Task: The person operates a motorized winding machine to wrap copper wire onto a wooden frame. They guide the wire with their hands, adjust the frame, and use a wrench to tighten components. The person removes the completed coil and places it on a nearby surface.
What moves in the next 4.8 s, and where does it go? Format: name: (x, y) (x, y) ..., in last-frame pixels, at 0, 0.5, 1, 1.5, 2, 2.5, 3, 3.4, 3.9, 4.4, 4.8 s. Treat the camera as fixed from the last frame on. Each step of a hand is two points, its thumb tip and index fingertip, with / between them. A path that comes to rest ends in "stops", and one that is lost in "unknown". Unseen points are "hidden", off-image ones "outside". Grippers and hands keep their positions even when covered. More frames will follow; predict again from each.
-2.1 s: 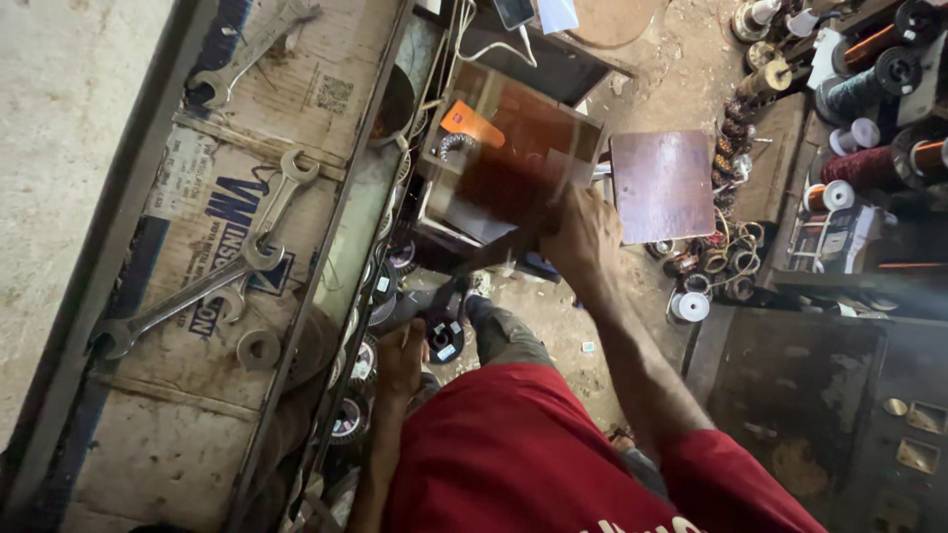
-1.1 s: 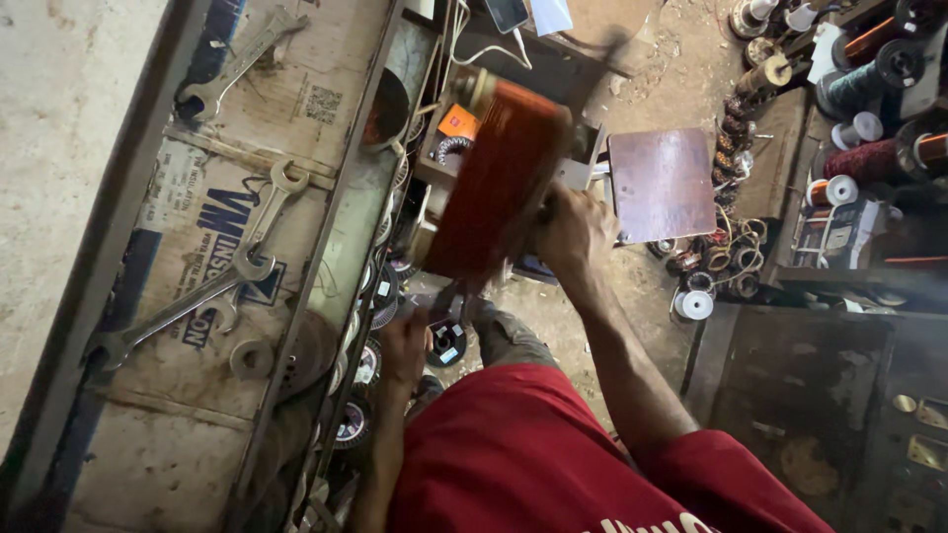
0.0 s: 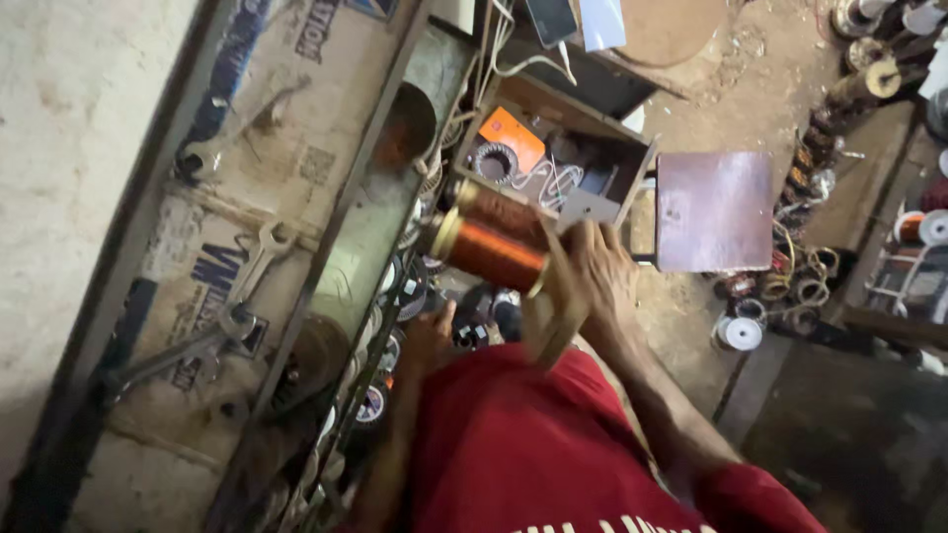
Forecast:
wooden winding frame with copper coil: (507, 255) (505, 226) (522, 212) (517, 194) stops
left hand: (452, 314)/(449, 318) (392, 275)/(400, 263) (402, 178)/(396, 169) (409, 96)/(412, 94) (414, 96)/(417, 92) (423, 95)/(426, 90) (454, 87)/(458, 83) (444, 80)/(451, 93) (433, 86)/(448, 98) (525, 227)/(527, 214) (589, 263)/(595, 246)
right hand: (531, 271)/(550, 240) (542, 260)/(559, 255) (598, 163)/(592, 162) (420, 120)/(416, 111) (428, 112)/(416, 103) (471, 80)/(468, 84) (477, 93)/(468, 96) (471, 114)/(468, 122) (515, 114)/(514, 121) (641, 214)/(638, 213) (578, 291)/(585, 283)

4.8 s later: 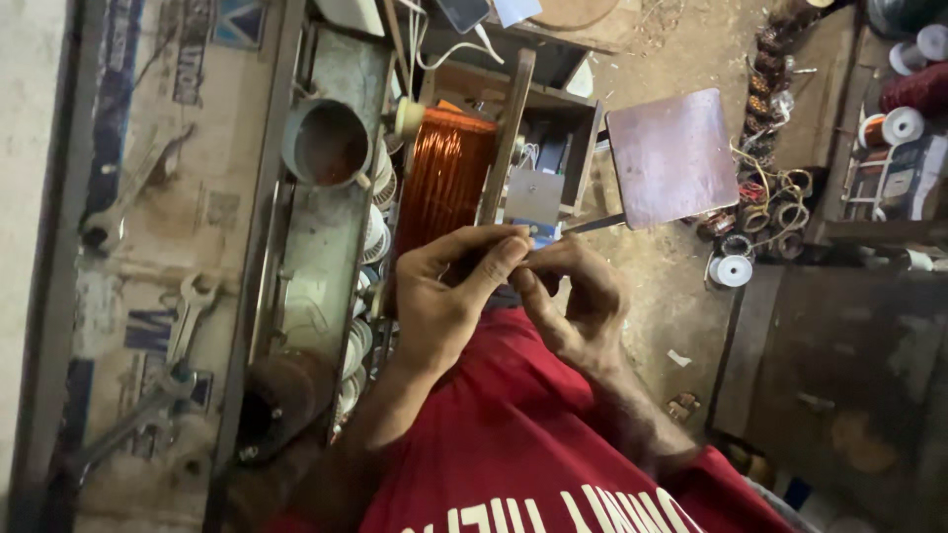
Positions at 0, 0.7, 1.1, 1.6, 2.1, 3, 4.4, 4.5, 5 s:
wooden winding frame with copper coil: (456, 178) (456, 178) (456, 178) (456, 178) (468, 192) (449, 193) (458, 198) (458, 202) (467, 195)
left hand: (517, 248)/(521, 229) (514, 282)/(516, 260) (509, 302)/(515, 288) (434, 195)/(428, 164) (434, 178)/(429, 146) (416, 187)/(417, 174) (436, 181)/(431, 171) (432, 191)/(431, 178) (441, 188)/(438, 178)
right hand: (523, 275)/(527, 265) (534, 270)/(521, 248) (528, 287)/(520, 280) (592, 179)/(591, 172) (539, 163)/(532, 156) (459, 178)/(453, 167) (457, 200)/(453, 179) (458, 184)/(444, 170) (466, 207)/(460, 186)

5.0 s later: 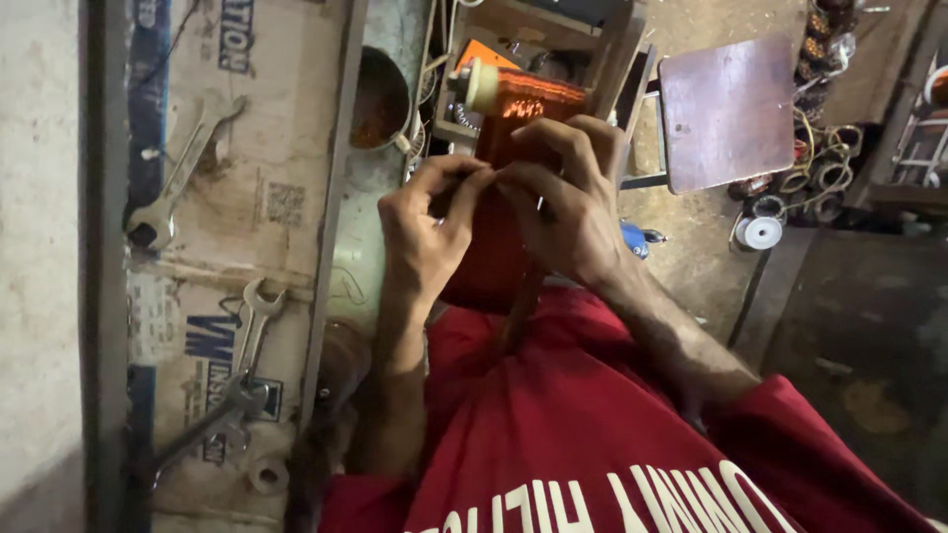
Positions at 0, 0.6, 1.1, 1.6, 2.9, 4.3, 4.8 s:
wooden winding frame with copper coil: (511, 185) (525, 182) (531, 187) (526, 187) (528, 199) (629, 182) (652, 193)
left hand: (484, 178)/(481, 166) (508, 226)/(472, 158) (501, 219)/(453, 160) (470, 237)/(442, 198) (470, 331)/(464, 316) (650, 238)/(645, 189) (638, 232)/(624, 176)
right hand: (509, 197)/(507, 177) (515, 210)/(623, 120) (516, 206)/(622, 113) (515, 198)/(620, 105) (579, 195)/(657, 116) (584, 270)/(650, 159) (635, 221)/(659, 173)

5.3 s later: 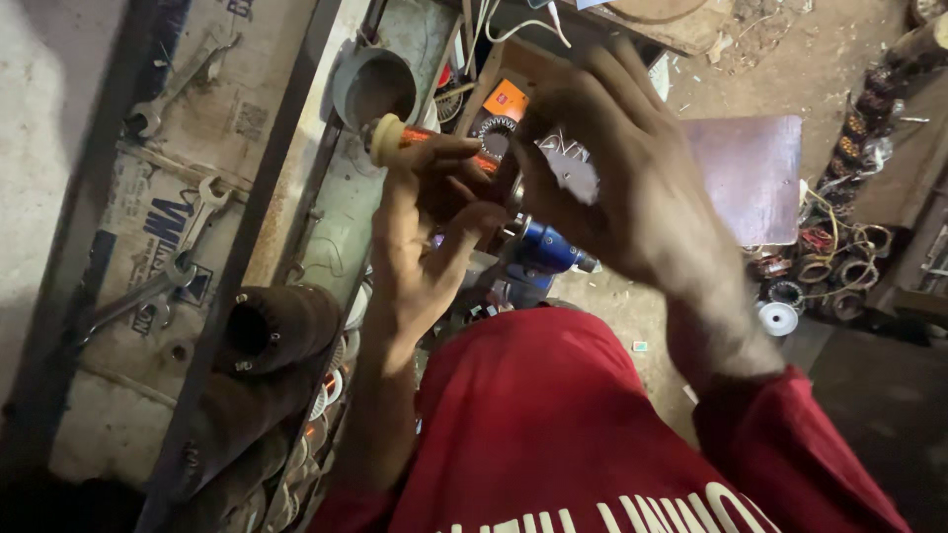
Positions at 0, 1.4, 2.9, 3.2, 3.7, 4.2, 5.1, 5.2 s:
wooden winding frame with copper coil: (452, 160) (428, 205) (494, 194) (467, 203) (425, 217) (425, 257) (439, 236) (439, 229)
left hand: (504, 209)/(469, 148) (478, 179)/(484, 162) (406, 163)/(408, 152) (351, 211)/(335, 166) (433, 300)/(446, 288) (471, 272)/(438, 233) (365, 400)/(374, 389) (366, 406)/(377, 394)
right hand: (531, 161)/(533, 130) (535, 199)/(538, 170) (486, 251)/(526, 168) (505, 236)/(552, 162) (560, 166)/(576, 128) (531, 131)/(566, 104) (539, 130)/(560, 108) (534, 139)/(553, 117)

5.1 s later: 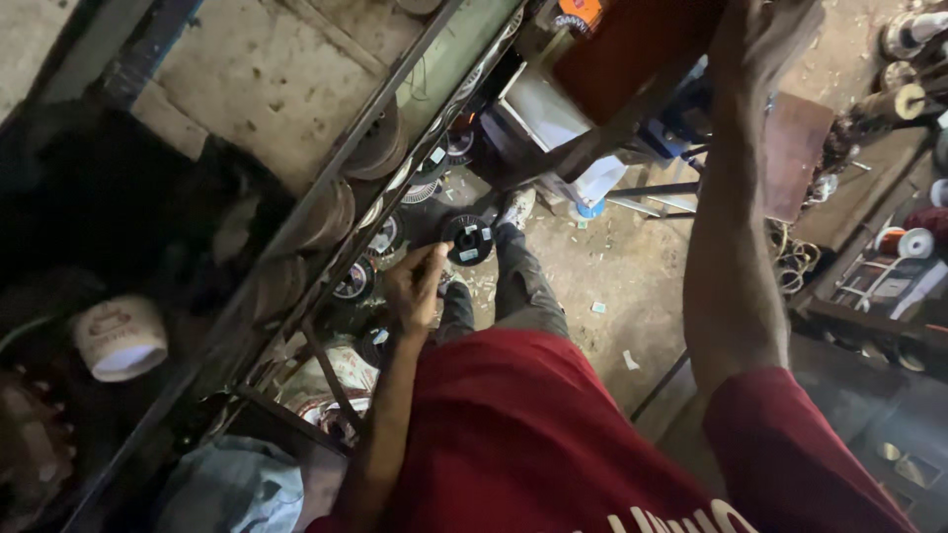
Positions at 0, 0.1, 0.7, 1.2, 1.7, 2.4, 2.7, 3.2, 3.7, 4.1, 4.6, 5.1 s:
wooden winding frame with copper coil: (640, 59) (640, 53) (669, 25) stops
left hand: (440, 246)/(444, 240) (430, 257)/(437, 252) (419, 311)/(412, 315) (419, 290)/(406, 269) (581, 271)/(576, 255) (628, 230)/(644, 213) (622, 229)/(642, 208) (616, 241)/(636, 225) (638, 288)/(647, 277) (651, 275)/(657, 271) (604, 275)/(625, 252) (500, 282)/(498, 270)
right hand: (744, 2)/outside (727, 14)/(746, 2) (433, 301)/(446, 295) (474, 305)/(469, 252) (616, 281)/(607, 269) (704, 172)/(704, 168) (665, 209)/(663, 203) (669, 206)/(657, 204) (632, 178)/(631, 181) (711, 201)/(691, 223) (699, 210)/(689, 212) (857, 64)/(820, 51)

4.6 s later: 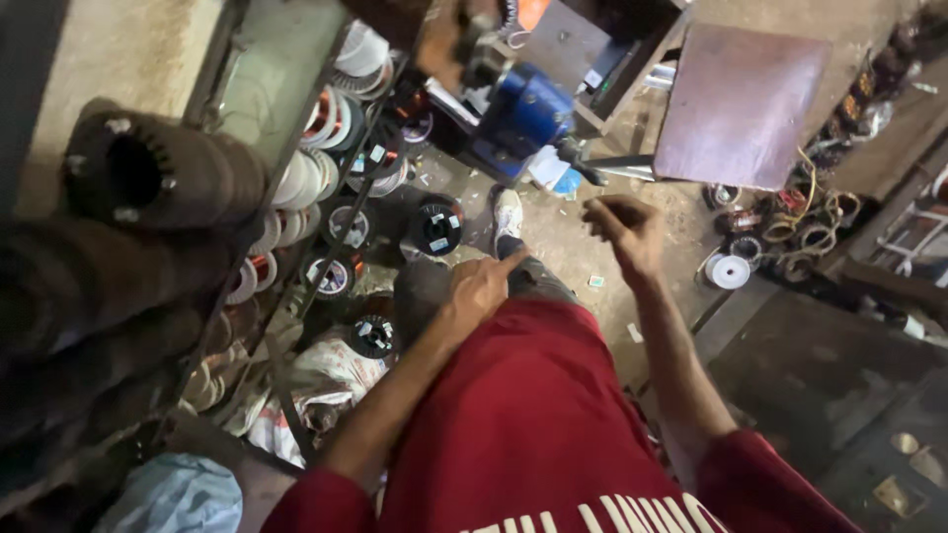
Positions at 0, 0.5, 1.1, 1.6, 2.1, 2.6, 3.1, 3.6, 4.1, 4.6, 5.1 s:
long steel open-ended wrench: hidden hidden outside outside outside (92, 119) (418, 104) outside (295, 13) (324, 54) outside
shorter steel open-ended wrench: hidden hidden outside outside outside (111, 92) (519, 81) (669, 42) (709, 157) (678, 108) outside
left hand: (501, 277)/(525, 250) (400, 286)/(401, 273) (356, 294)/(360, 290) (337, 200)/(338, 179) outside outside (391, 16)/outside outside outside (307, 17)/(343, 23) outside
right hand: (592, 205)/(589, 205) (607, 66)/(592, 40) (361, 208)/(380, 172) (378, 192)/(378, 156) (254, 109)/(229, 77) outside outside outside (797, 142)/(789, 133) (756, 35)/(768, 54) outside

